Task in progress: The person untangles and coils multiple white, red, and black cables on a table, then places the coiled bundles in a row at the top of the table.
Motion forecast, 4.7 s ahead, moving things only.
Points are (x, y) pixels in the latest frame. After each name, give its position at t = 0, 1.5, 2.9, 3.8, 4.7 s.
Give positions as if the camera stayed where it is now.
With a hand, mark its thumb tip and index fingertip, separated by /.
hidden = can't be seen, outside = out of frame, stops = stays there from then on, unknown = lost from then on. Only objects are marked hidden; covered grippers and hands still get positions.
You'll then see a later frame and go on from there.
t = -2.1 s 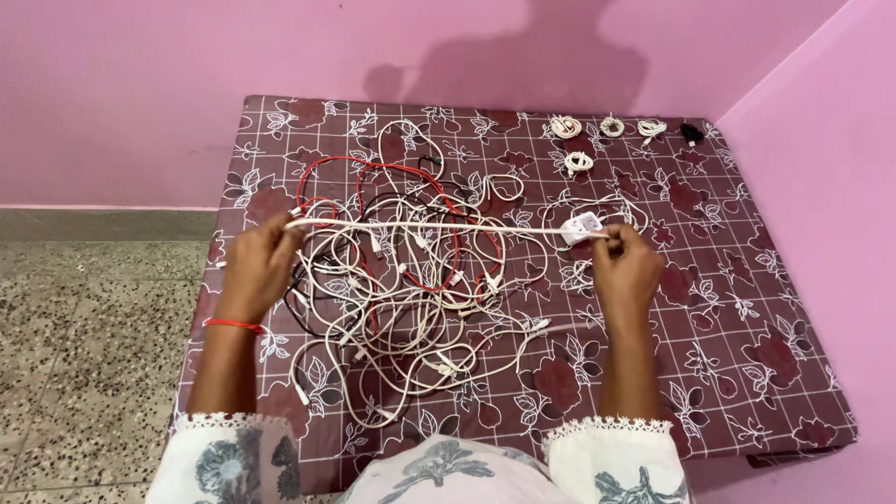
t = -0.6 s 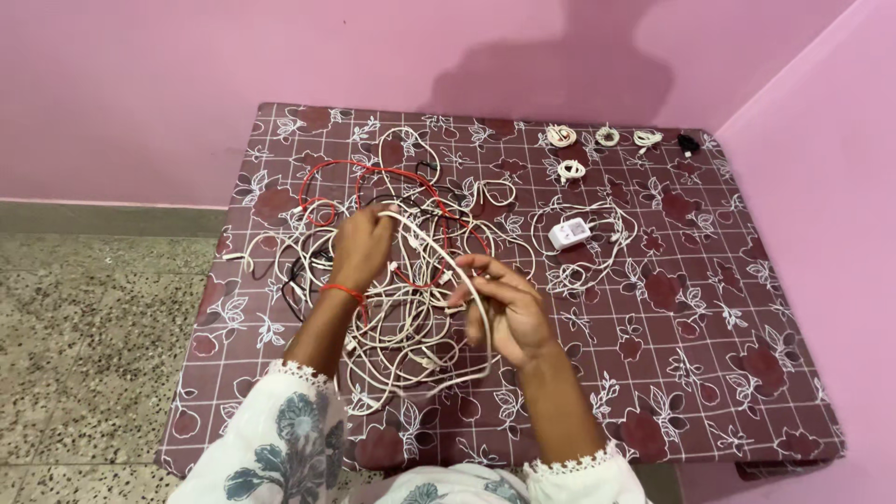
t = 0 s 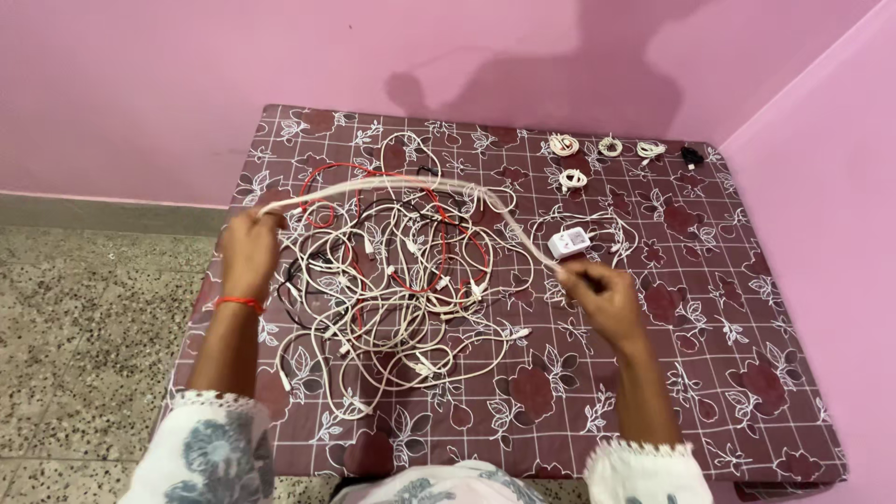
white charging cable: (427, 183) (437, 267) (403, 265) (418, 249) (437, 262)
left hand: (275, 209)/(285, 225) (412, 248)/(438, 270) (394, 208)/(411, 198) (429, 218)/(471, 228) (434, 237)/(448, 288)
right hand: (561, 274)/(558, 278) (446, 257)/(443, 260) (419, 281)/(415, 276) (438, 249)/(426, 251) (444, 259)/(448, 249)

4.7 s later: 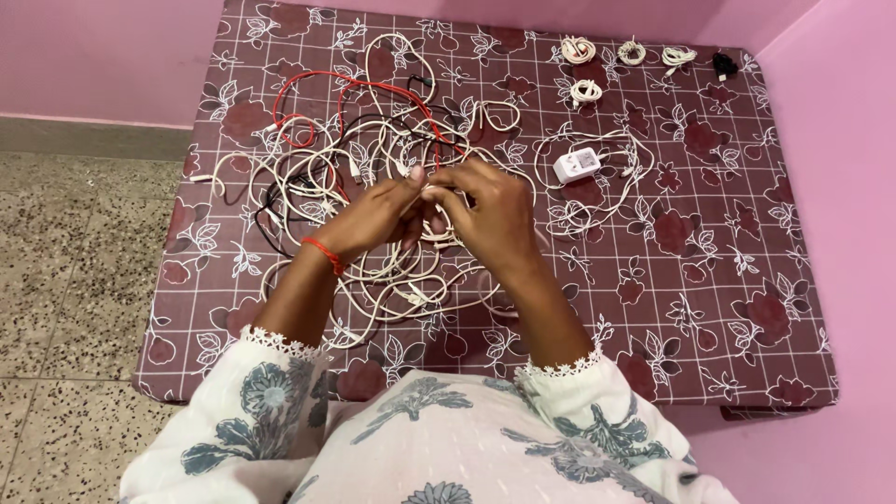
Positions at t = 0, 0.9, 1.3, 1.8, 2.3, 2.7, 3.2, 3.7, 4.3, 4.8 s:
white charging cable: (423, 196) (398, 170) (409, 180) (413, 207) (396, 180) (395, 170) (419, 194) (432, 207) (428, 200) (393, 200)
left hand: (418, 166)/(435, 225) (409, 114)/(431, 117) (423, 179)/(410, 200) (417, 174)/(437, 241) (405, 133)/(447, 150) (402, 122)/(425, 134) (439, 175)/(409, 224) (439, 177)/(413, 238) (436, 202)/(438, 233) (413, 160)/(449, 171)
right hand: (430, 192)/(434, 181) (411, 211)/(402, 207) (420, 220)/(418, 208) (439, 187)/(437, 180) (422, 200)/(409, 211) (413, 226)/(407, 230) (417, 232)/(416, 228) (426, 229)/(436, 215) (445, 191)/(432, 200) (421, 228)/(428, 248)

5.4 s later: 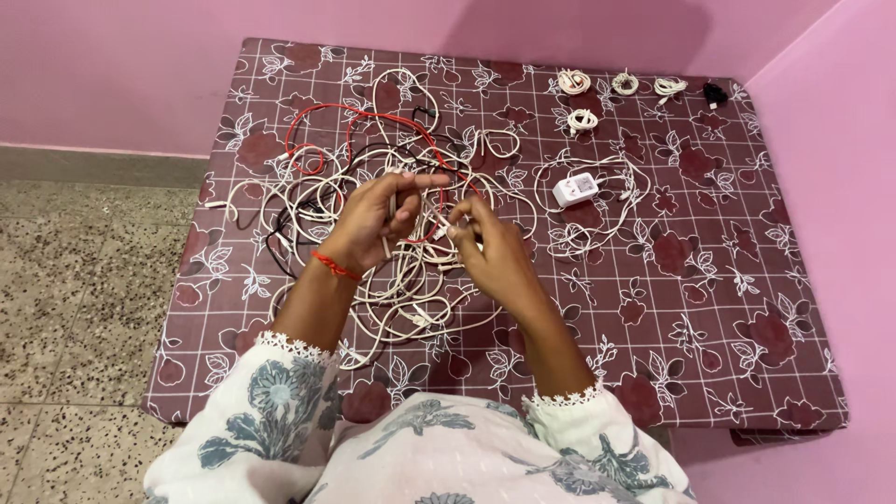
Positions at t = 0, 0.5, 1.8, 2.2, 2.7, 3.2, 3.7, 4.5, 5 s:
white charging cable: (393, 210) (398, 222) (441, 235) (439, 232) (438, 238) (445, 237) (445, 225) stops
left hand: (407, 175)/(443, 182) (414, 181)/(450, 197) (431, 193)/(446, 236) (439, 213)/(444, 262) (420, 210)/(446, 247) (425, 207)/(440, 235) (429, 200)/(441, 212) (438, 209)/(444, 226) (439, 211)/(437, 225)
right hand: (450, 232)/(451, 226) (438, 236)/(427, 227) (457, 236)/(461, 203) (459, 242)/(461, 209) (456, 242)/(458, 210) (448, 244)/(458, 201) (447, 226)/(466, 188) (451, 225)/(447, 215) (443, 229)/(441, 212)

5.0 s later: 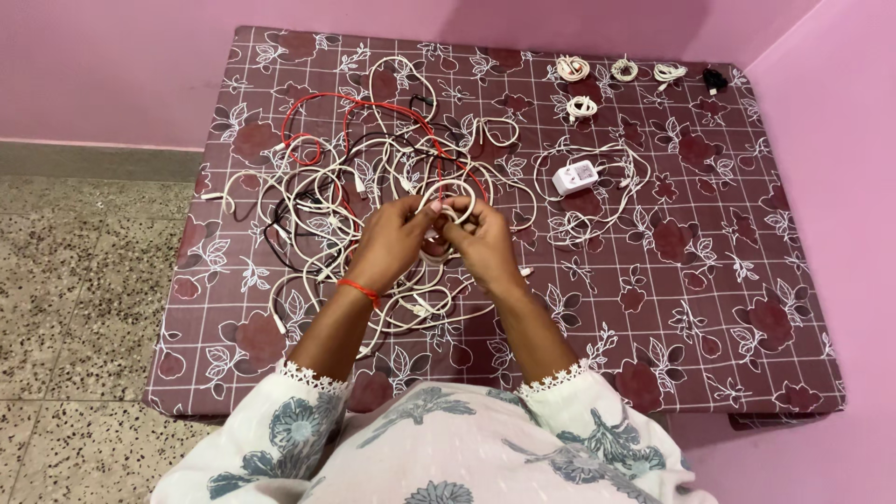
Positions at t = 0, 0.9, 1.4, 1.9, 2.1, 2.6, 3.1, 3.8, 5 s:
white charging cable: (445, 213) (449, 211) (429, 220) (428, 221) (420, 208) (437, 213) (449, 221) (427, 227) (415, 223)
left hand: (436, 205)/(435, 219) (444, 200)/(439, 221) (424, 189)/(424, 212) (409, 193)/(407, 217) (407, 177)/(405, 199) (427, 182)/(428, 199) (438, 193)/(433, 195) (416, 194)/(425, 210) (407, 196)/(404, 213)
right hand: (441, 223)/(439, 206) (448, 218)/(453, 207) (460, 234)/(452, 227) (496, 195)/(489, 189) (428, 231)/(422, 223) (440, 222)/(449, 202) (447, 222)/(454, 202) (445, 244)/(439, 210) (426, 247)/(428, 235)

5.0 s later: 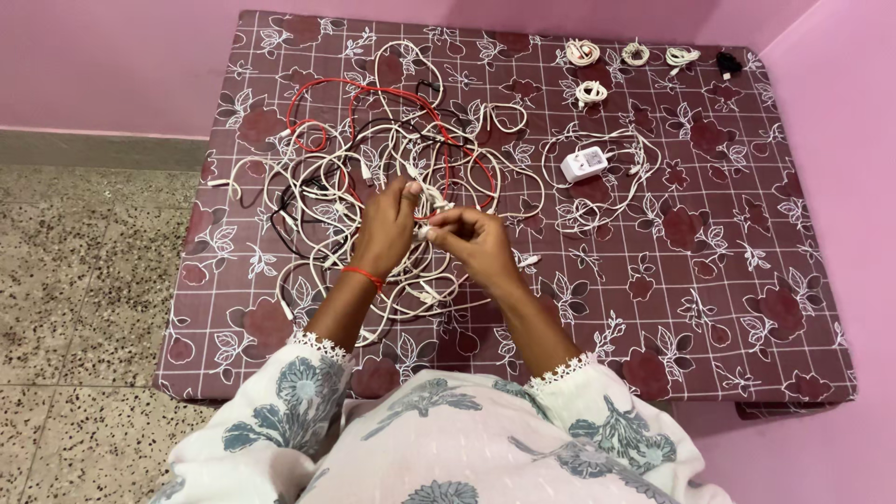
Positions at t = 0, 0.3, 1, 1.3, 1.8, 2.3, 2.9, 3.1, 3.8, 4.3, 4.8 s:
white charging cable: (421, 207) (438, 215) (439, 211) (446, 218) (446, 219) (455, 217) (436, 214) (432, 215) (429, 219) (441, 219) (450, 219)
left hand: (413, 180)/(410, 197) (425, 184)/(419, 199) (420, 187)/(418, 202) (430, 200)/(432, 219) (432, 209)/(439, 226) (424, 228)/(436, 216) (419, 229)/(426, 216) (422, 226)/(423, 219) (414, 219)/(403, 207) (405, 237)/(413, 225) (417, 237)/(423, 232)
right hand: (432, 231)/(434, 219) (440, 228)/(446, 212) (442, 217)/(453, 201) (451, 218)/(464, 207) (457, 216)/(457, 194) (472, 215)/(476, 195) (461, 219)/(460, 185) (452, 219)/(450, 184) (442, 227)/(443, 205) (455, 217)/(456, 197) (474, 214)/(469, 192)

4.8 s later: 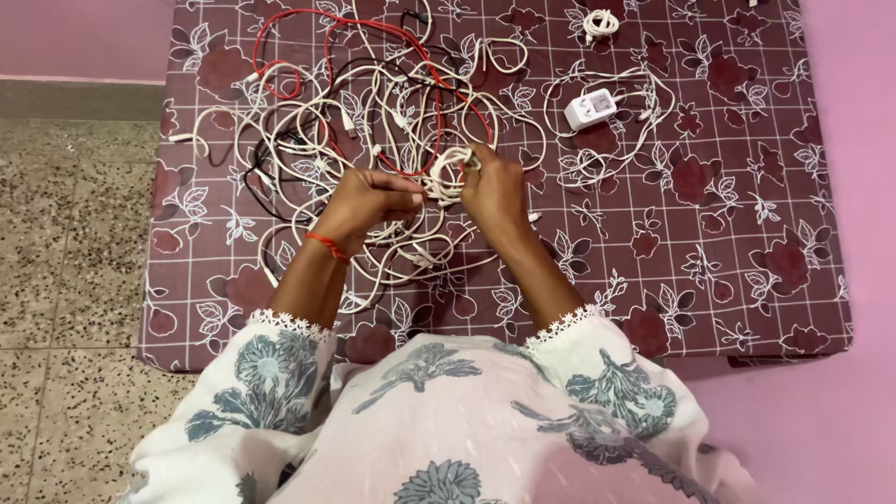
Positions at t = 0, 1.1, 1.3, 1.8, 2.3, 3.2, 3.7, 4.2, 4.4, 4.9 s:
white charging cable: (449, 175) (445, 177) (438, 179) (429, 182) (406, 178) (413, 182) (413, 175) stops
left hand: (415, 195)/(421, 190) (427, 208)/(428, 207) (428, 208)/(429, 207) (433, 210)/(432, 191) (396, 179)/(394, 180) (393, 187)/(400, 183) (395, 180)/(396, 173) (394, 175)/(398, 165) (392, 176)/(397, 166) (383, 168)/(391, 164)
right hand: (475, 170)/(471, 146) (476, 167)/(462, 141) (464, 166)/(450, 144) (457, 176)/(446, 148) (423, 184)/(426, 157) (425, 185)/(427, 171) (433, 181)/(436, 159) (438, 177)/(441, 153) stops

